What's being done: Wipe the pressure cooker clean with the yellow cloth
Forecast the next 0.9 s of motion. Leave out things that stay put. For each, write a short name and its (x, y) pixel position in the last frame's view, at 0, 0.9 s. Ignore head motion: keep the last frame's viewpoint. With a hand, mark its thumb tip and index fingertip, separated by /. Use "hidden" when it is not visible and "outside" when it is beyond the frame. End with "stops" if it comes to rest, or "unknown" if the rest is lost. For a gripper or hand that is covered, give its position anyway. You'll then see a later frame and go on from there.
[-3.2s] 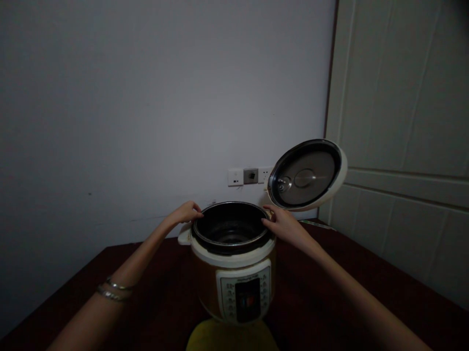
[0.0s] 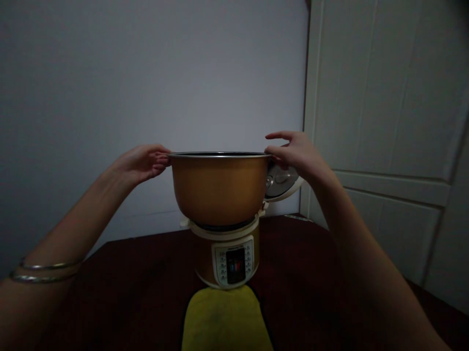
orange inner pot with dark interior: (220, 187) (379, 304)
left hand: (170, 156)/(168, 150) (251, 255)/(265, 238)
right hand: (263, 152)/(261, 140) (405, 207)/(386, 186)

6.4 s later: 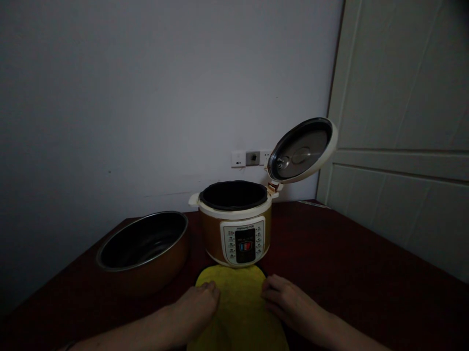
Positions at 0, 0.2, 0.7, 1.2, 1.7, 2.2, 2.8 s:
yellow cloth: (239, 306) (238, 307) (245, 300) (241, 249) (236, 183) (225, 174) (226, 186)
left hand: (209, 314)/(221, 308) (209, 305)/(215, 307) (210, 289)/(213, 282) (236, 244)/(248, 239) (229, 168)/(234, 166) (211, 164)/(218, 161) (215, 191)/(216, 192)
right hand: (267, 302)/(263, 308) (267, 302)/(265, 311) (284, 278)/(279, 284) (281, 194)/(274, 188) (238, 168)/(231, 156) (230, 188)/(221, 157) (235, 184)/(230, 183)

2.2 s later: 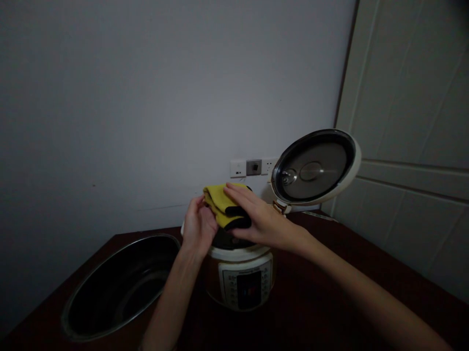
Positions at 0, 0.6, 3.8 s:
left hand: (208, 196)/(216, 191) (213, 225)/(214, 221) unknown
right hand: (233, 230)/(221, 191) (237, 209)/(231, 206) (231, 253)/(227, 259)

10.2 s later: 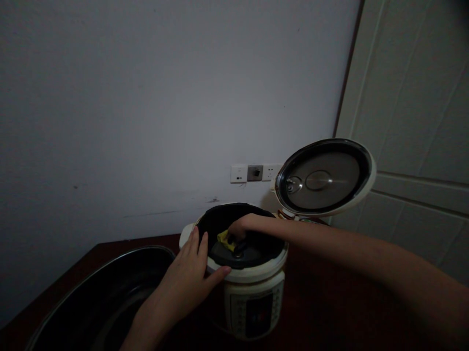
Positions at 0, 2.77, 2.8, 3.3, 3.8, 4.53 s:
yellow cloth: (226, 240) (235, 253) (233, 253) (226, 245) (220, 239) hidden
right hand: (235, 247)/(232, 244) (243, 275)/(249, 283) (243, 276)/(247, 284) unknown

